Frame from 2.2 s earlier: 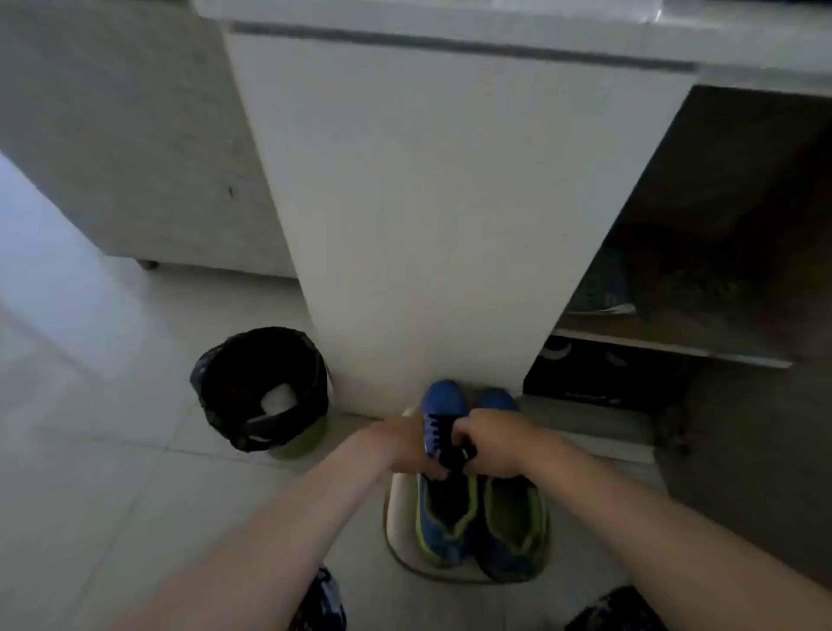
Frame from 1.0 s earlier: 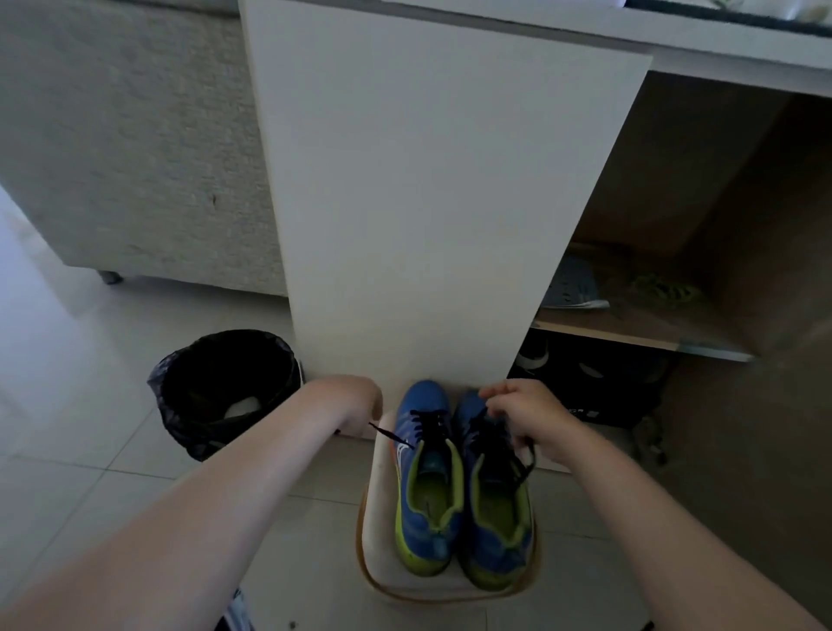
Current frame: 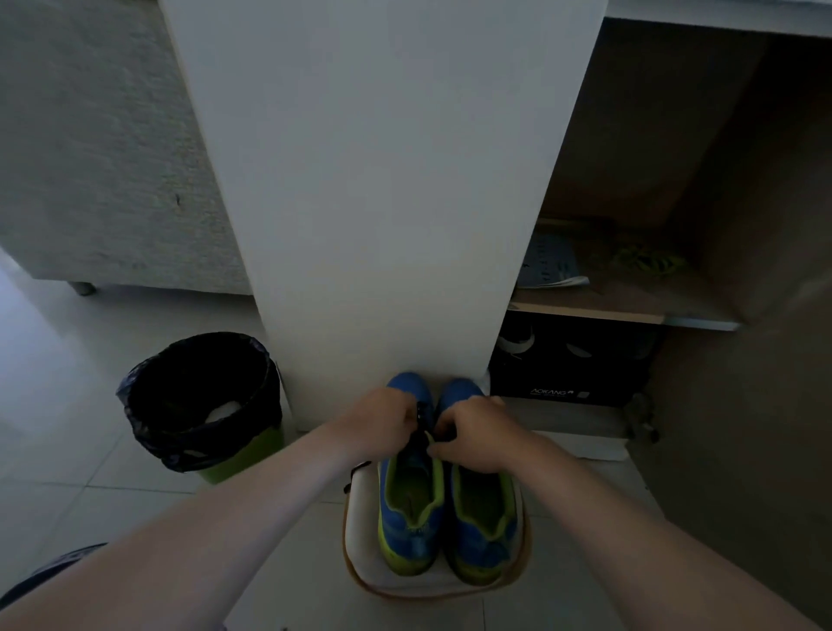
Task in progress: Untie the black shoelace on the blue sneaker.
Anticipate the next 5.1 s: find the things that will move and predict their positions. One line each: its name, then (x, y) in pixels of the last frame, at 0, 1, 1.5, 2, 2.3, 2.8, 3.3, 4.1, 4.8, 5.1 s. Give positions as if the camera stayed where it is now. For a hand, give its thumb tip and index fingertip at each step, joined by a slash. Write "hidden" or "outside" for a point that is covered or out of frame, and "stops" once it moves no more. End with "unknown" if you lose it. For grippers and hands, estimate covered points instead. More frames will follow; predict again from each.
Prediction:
black shoelace: (421, 435) (405, 415) (400, 414) (393, 422) (389, 431) (410, 417) (410, 421) (397, 407) (427, 418) (422, 417)
left hand: (408, 415)/(399, 424) (398, 401)/(407, 403) (369, 395)/(393, 357) (353, 332)/(365, 344) (331, 391)/(335, 373) (394, 457)/(389, 440) (401, 442)/(401, 436) (410, 358)/(408, 372) (411, 427)/(422, 417) (406, 427)/(425, 427)
right hand: (428, 445)/(451, 452) (402, 410)/(433, 424) (410, 431)/(422, 441) (415, 437)/(412, 436) (420, 437)/(402, 422) (428, 406)/(430, 414) (410, 421)/(412, 427) (397, 412)/(407, 421) (471, 410)/(470, 381) (448, 432)/(438, 437)

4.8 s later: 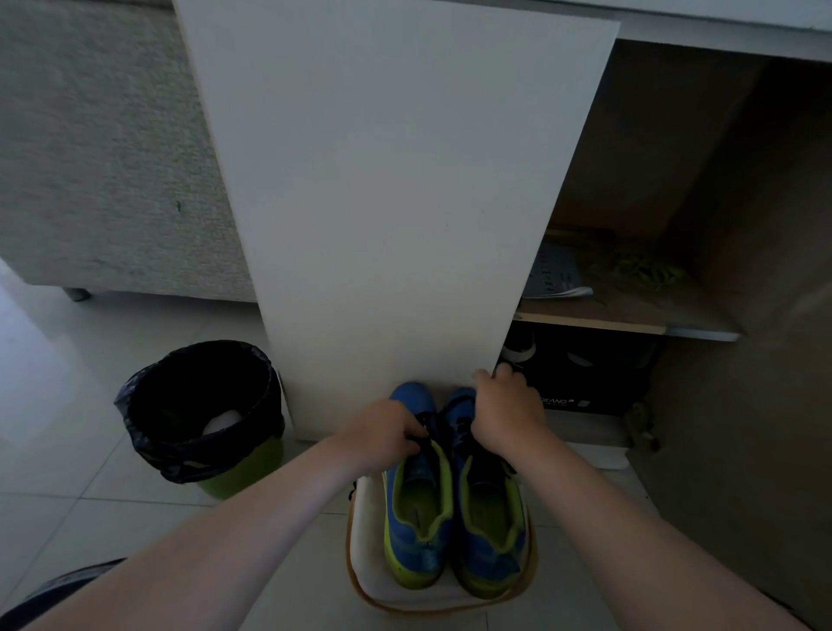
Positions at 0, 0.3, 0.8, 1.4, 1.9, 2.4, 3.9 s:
black shoelace: (434, 428) (429, 426) (426, 428) (415, 422) (410, 424) (409, 425) (419, 430)
left hand: (419, 438)/(430, 427) (413, 437)/(433, 437) (413, 429)/(410, 435) (412, 422)/(412, 416) (385, 403)/(396, 402) (416, 393)/(415, 403) (415, 429)/(421, 427)
right hand: (478, 420)/(476, 391) (455, 442)/(445, 448) (428, 452)/(446, 453) (420, 404)/(423, 412) (425, 440)/(422, 436) (418, 418)/(431, 422) (422, 436)/(431, 447)

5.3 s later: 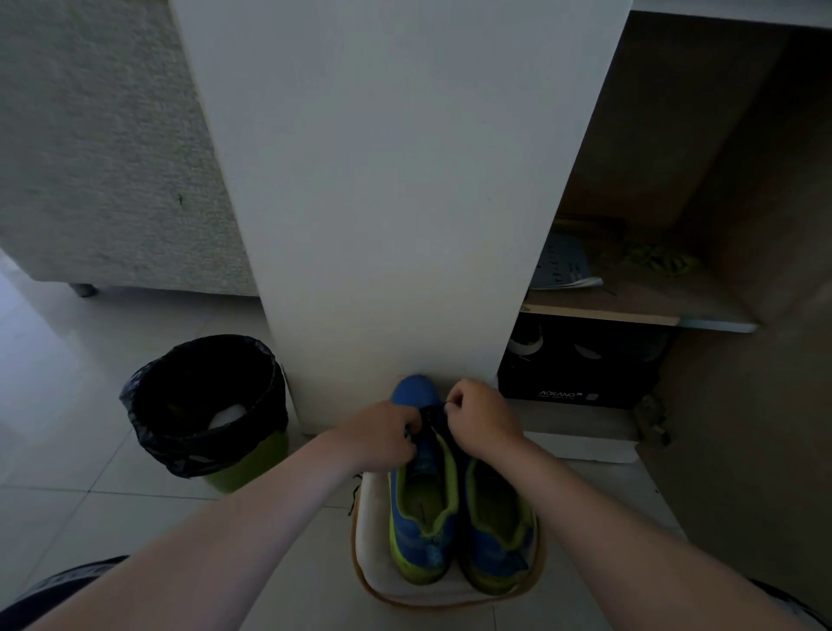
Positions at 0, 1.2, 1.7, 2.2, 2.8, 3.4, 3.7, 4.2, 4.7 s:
left hand: (411, 442)/(416, 431) (424, 433)/(408, 443) (423, 409)/(413, 423) (426, 412)/(406, 427) (431, 420)/(422, 429) (421, 430)/(434, 430) (424, 428)/(428, 431) (399, 416)/(402, 410) (422, 402)/(421, 399)
right hand: (451, 400)/(448, 405) (439, 383)/(428, 392) (431, 403)/(408, 394) (447, 394)/(418, 387) (439, 371)/(441, 390) (454, 424)/(430, 418) (439, 426)/(448, 439) (434, 435)/(434, 418) (423, 391)/(427, 393)

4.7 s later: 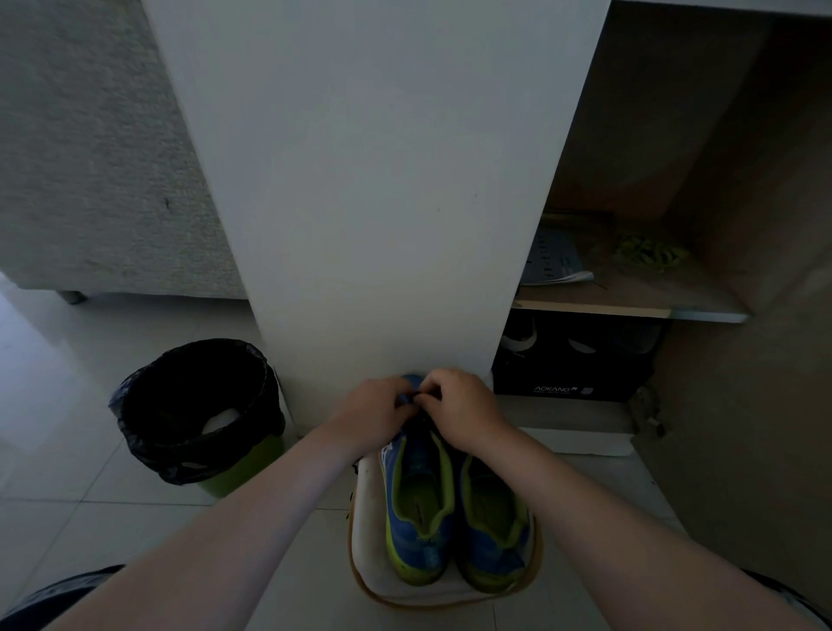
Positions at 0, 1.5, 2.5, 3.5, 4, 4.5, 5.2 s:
black shoelace: (416, 409) (414, 407) (410, 408) (407, 418) (392, 425) (406, 431) (415, 418)
left hand: (415, 401)/(414, 398) (405, 375)/(437, 355) (413, 376)/(419, 374) (396, 403)/(404, 408) (352, 370)/(360, 369) (412, 455)/(401, 428) (405, 420)/(395, 427)
right hand: (416, 391)/(420, 393) (415, 377)/(433, 392) (417, 375)/(422, 386) (412, 417)/(423, 431) (428, 432)/(412, 415) (408, 426)/(410, 426) (420, 412)/(418, 421)

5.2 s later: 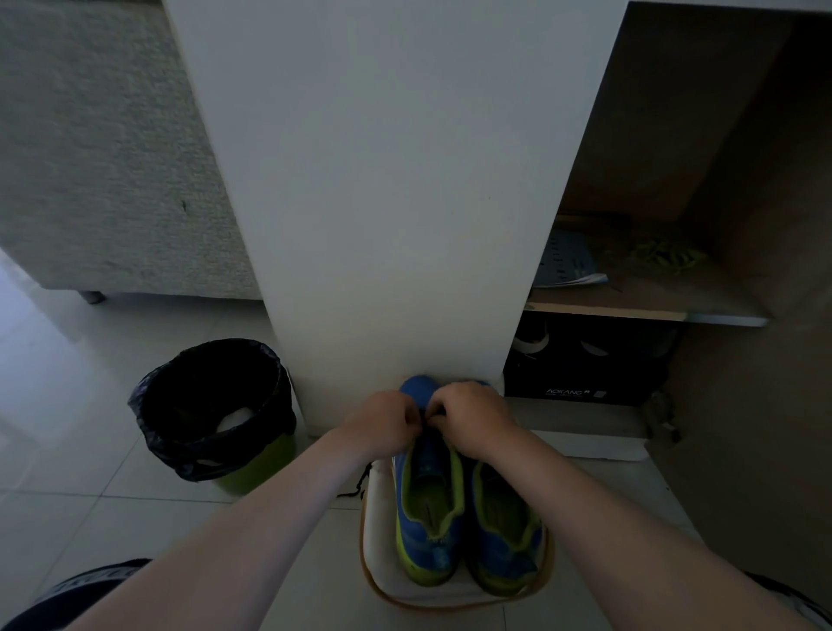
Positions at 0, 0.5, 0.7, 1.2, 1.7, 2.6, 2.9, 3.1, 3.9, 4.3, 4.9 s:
black shoelace: (426, 419) (428, 410) (427, 408) (431, 402) (439, 402) (438, 405) (436, 408) (431, 414) (434, 416) (442, 414) (439, 411)
left hand: (416, 421)/(407, 428) (421, 409)/(416, 415) (425, 405)/(418, 417) (424, 414)/(411, 423) (428, 421)/(414, 434) (419, 448)/(418, 417) (423, 436)/(422, 423) (419, 439)/(421, 419) (422, 413)/(420, 408) (417, 396)/(424, 393) (425, 412)/(420, 411)
right hand: (431, 413)/(429, 422) (438, 404)/(419, 387) (430, 393)/(425, 402) (453, 384)/(432, 352) (462, 356)/(457, 373) (449, 385)/(458, 405) (447, 375)/(448, 392) (453, 378)/(442, 390) (446, 420)/(443, 414) (494, 360)/(483, 366) (450, 417)/(432, 370)

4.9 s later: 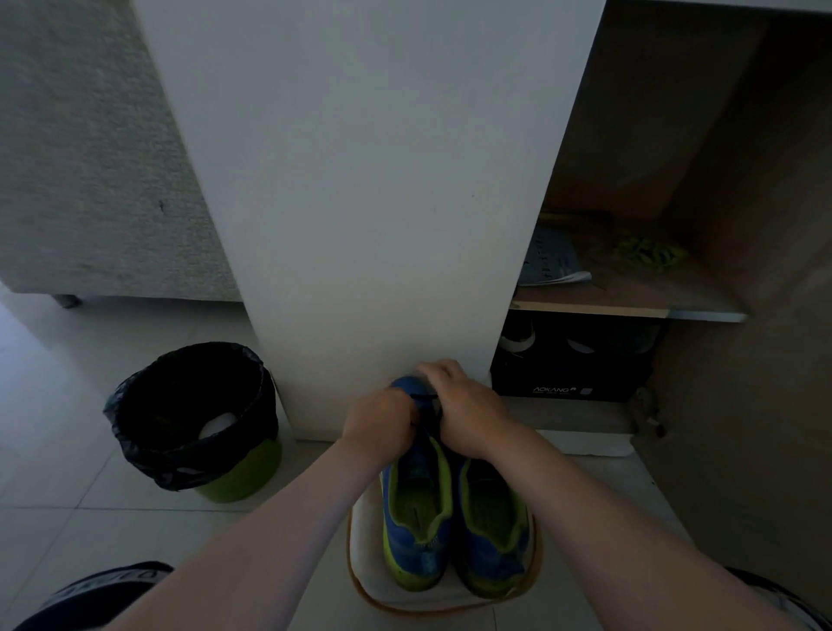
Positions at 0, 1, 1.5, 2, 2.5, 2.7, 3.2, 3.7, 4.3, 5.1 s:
black shoelace: (425, 412) (403, 416) (397, 412) (400, 411) (396, 411) (396, 414) (398, 412) (390, 411) (388, 412) (377, 421)
left hand: (411, 414)/(407, 413) (382, 393)/(387, 399) (391, 389)/(397, 392) (396, 404)/(411, 374) (373, 343)/(378, 355) (362, 359)/(376, 346) (398, 378)/(394, 388) (367, 365)/(370, 349) (367, 325)/(376, 343) (357, 372)/(361, 376)
right hand: (436, 418)/(418, 371) (412, 421)/(415, 415) (405, 414)/(413, 417) (416, 419)/(432, 428) (416, 426)/(417, 428) (414, 421)/(433, 432) (409, 416)/(419, 416) (411, 416)/(411, 412) (409, 423)/(419, 426) (421, 422)/(412, 418)

